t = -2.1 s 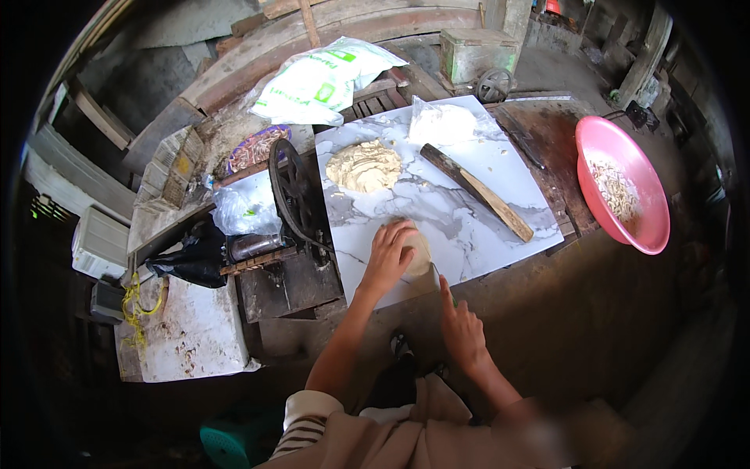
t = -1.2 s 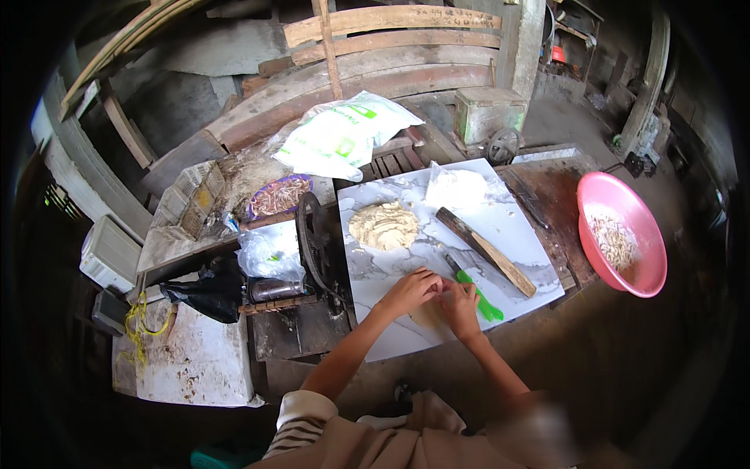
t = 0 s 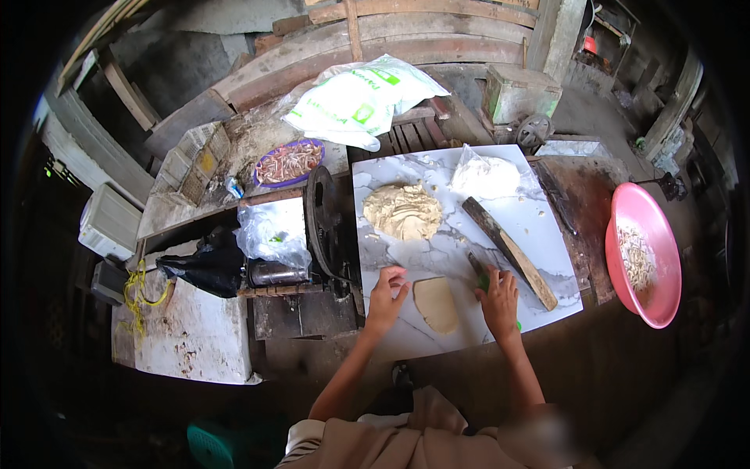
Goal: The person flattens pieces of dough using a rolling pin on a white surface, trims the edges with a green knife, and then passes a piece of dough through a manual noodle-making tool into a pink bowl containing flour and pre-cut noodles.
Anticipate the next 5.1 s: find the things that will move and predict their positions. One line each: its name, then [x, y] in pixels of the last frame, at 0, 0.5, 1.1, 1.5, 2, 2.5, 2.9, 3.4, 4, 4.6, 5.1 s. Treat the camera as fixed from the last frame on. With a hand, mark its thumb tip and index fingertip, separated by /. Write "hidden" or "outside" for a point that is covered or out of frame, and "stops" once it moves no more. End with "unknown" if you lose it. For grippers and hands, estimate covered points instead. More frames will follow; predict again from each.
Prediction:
green utility knife: [489, 286] [435, 301] [423, 298] [422, 298] [421, 302] [433, 343] [493, 290] [490, 284] [490, 284] [481, 272] [504, 298]
thin dough trimming: hidden hidden hidden hidden hidden [415, 302] [419, 297] [417, 248] [417, 219] hidden hidden
left hand: [408, 283]/[399, 271] [415, 300]/[409, 284] [414, 301]/[409, 285] [413, 298]/[407, 283] [411, 296]/[406, 282] [414, 299]/[409, 284] [419, 291]/[410, 274] [415, 241]/[403, 227] [400, 219]/[388, 215] [419, 319]/[409, 304] [437, 338]/[424, 317]
right hand: [480, 292]/[491, 267] [436, 310]/[443, 298] [423, 312]/[432, 304] [420, 308]/[428, 307] [420, 315]/[427, 312] [432, 357]/[438, 349] [484, 282]/[490, 271] [418, 267]/[423, 253] [432, 225]/[449, 213] [476, 277]/[475, 260] [443, 308]/[449, 302]

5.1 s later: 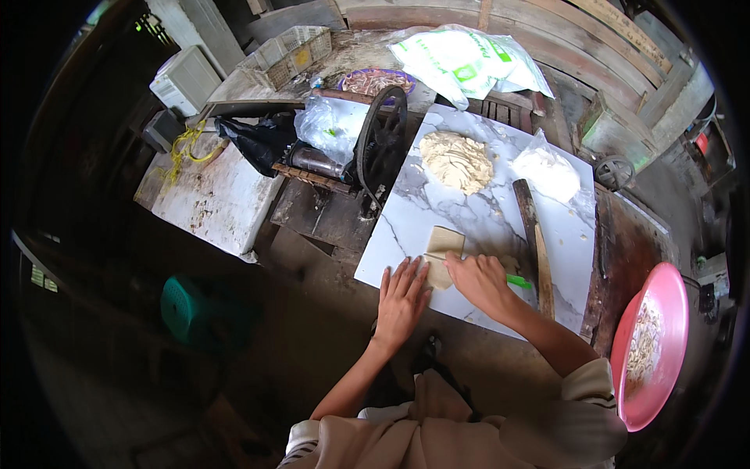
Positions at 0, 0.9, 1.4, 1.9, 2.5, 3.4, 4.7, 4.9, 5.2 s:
green utility knife: [506, 278] [512, 272] [534, 279] [495, 231] [506, 255] stops
flat dough sheet: [442, 256] [443, 256] [441, 257] [445, 249] [445, 249] [445, 250] [440, 252] [441, 269] [476, 285]
rounded dough offcut: hidden hidden hidden [441, 274] [464, 168] stops
left hand: [427, 293]/[426, 264] [432, 288]/[423, 265] [433, 289]/[425, 265] [440, 276]/[436, 269] [460, 173]/[454, 159] [436, 244]/[440, 228] [443, 260]/[449, 244] [442, 261]/[450, 249] [474, 273]/[486, 261]
right hand: [447, 265]/[456, 264] [468, 270]/[468, 268] [504, 274]/[508, 273] [493, 237]/[496, 226] [459, 181]/[477, 176] [449, 259]/[459, 236] [454, 259]/[454, 250] [453, 266]/[453, 255] [492, 288]/[490, 267]

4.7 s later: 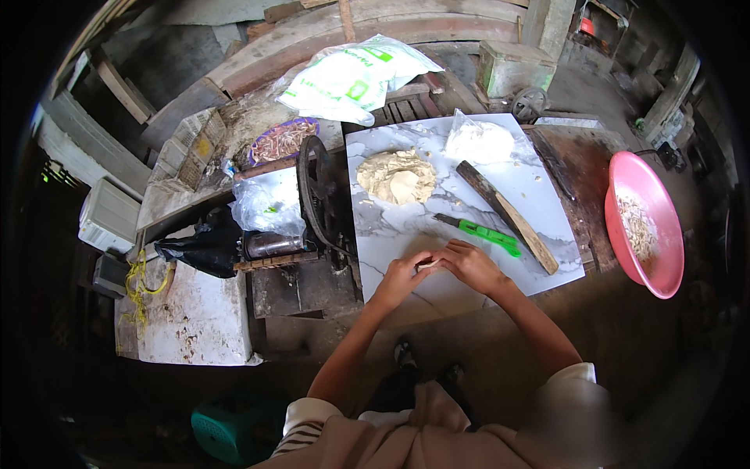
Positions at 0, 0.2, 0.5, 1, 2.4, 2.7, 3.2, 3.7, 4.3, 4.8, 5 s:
flat dough sheet: [428, 266] [439, 280] [479, 277] [611, 334] [677, 182] [672, 154] [667, 141] stops
noodle cutter's metal crank handle: hidden hidden hidden hidden [671, 160] [671, 160] [671, 160] [671, 160] [655, 158] [661, 187] [671, 191]
left hand: [433, 270]/[430, 254] [433, 273]/[434, 258] [471, 268]/[473, 252] [610, 323]/[607, 315] [676, 180]/[675, 170] [675, 160]/[675, 151] [667, 153]/[673, 141] [664, 151]/[673, 144] [668, 144]/[668, 138] [665, 141]/[663, 134] [664, 142]/[663, 133]
right hand: [442, 264]/[438, 257] [446, 272]/[441, 263] [492, 271]/[479, 254] [613, 328]/[608, 323] [673, 189]/[670, 179] [667, 159]/[666, 153] [661, 149]/[661, 143] [659, 151]/[662, 146] [658, 156]/[653, 153] [662, 193]/[662, 187] [672, 197]/[674, 193]

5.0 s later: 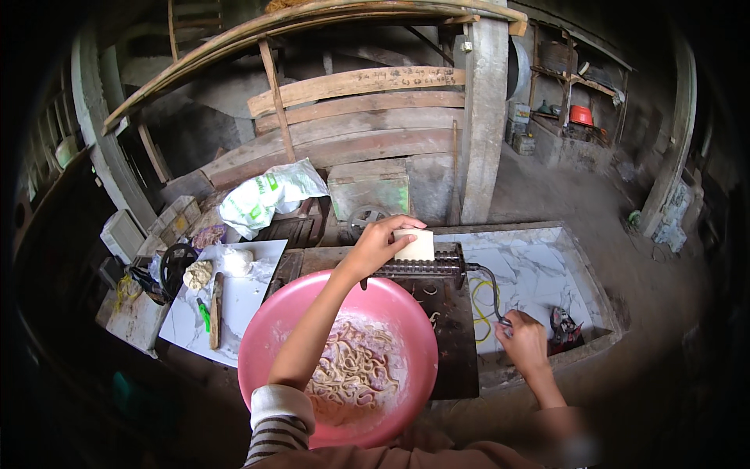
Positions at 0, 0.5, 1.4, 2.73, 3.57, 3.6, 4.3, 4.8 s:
noodle cutter's metal crank handle: [502, 317] [523, 280] [490, 235] [524, 229] [491, 287] [485, 296] [511, 310] [526, 294]
bunch of cut noodles: hidden hidden hidden [416, 284] [416, 286] [411, 287] [401, 310] [365, 340]
left hand: [412, 238]/[419, 224] [412, 287]/[433, 291] [399, 268]/[416, 261] [398, 269]/[411, 257] [394, 282]/[406, 271] [393, 283]/[404, 273] [390, 296]/[392, 304] [362, 315]/[372, 327]
right hand: [497, 327]/[507, 321] [522, 274]/[536, 280] [492, 226]/[492, 228] [531, 210]/[535, 217] [489, 294]/[493, 291] [489, 300]/[492, 297] [521, 315]/[529, 313] [525, 308]/[531, 289]

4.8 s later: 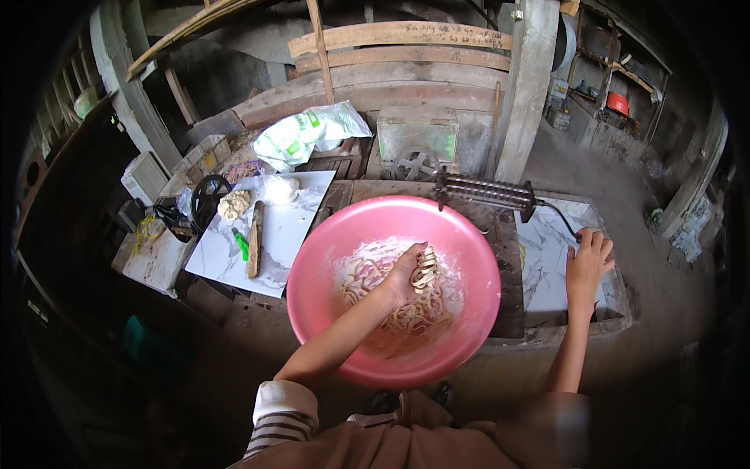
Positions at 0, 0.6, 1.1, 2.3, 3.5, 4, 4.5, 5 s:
bunch of cut noodles: [424, 269] [378, 307] [377, 295] [373, 277] [354, 266] [360, 269] [363, 305] [358, 284]
left hand: [424, 242]/[432, 256] [394, 288]/[401, 286] [387, 282]/[388, 281] [369, 270]/[376, 255] [345, 260]/[345, 241] [343, 266]/[343, 247] [356, 310]/[361, 295] [359, 294]/[354, 285]
right hand: [574, 252]/[581, 235] [406, 287]/[402, 275] [419, 268]/[420, 261] [378, 284]/[377, 269] [363, 271]/[362, 262] [379, 251]/[375, 244] [369, 312]/[370, 306] [363, 286]/[360, 277]

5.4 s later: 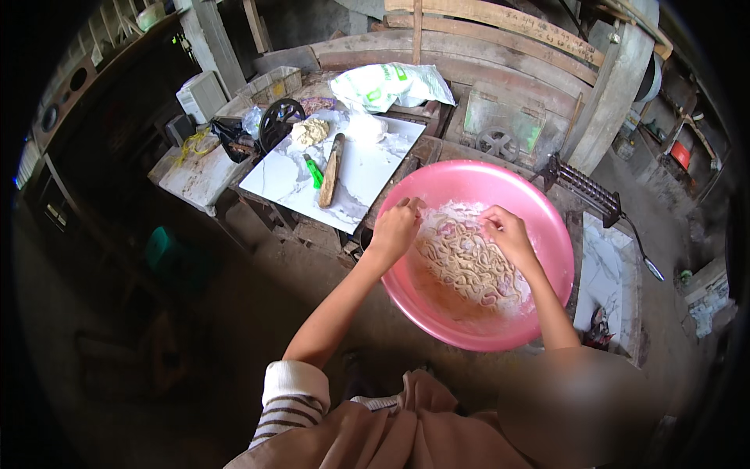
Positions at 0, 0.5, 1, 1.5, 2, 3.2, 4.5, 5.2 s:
left hand: [418, 219]/[418, 209] [281, 311]/[282, 318] [273, 366]/[272, 370] [239, 181]/[244, 183] [311, 159]/[323, 128] [324, 154]/[330, 131] [326, 156]/[331, 132] [314, 135]/[315, 129]
right hand: [484, 223]/[480, 221] [347, 325]/[347, 325] [376, 339]/[377, 342] [259, 171]/[257, 170] [316, 155]/[346, 138] [338, 146]/[349, 149] [338, 148]/[350, 150] [341, 134]/[333, 139]

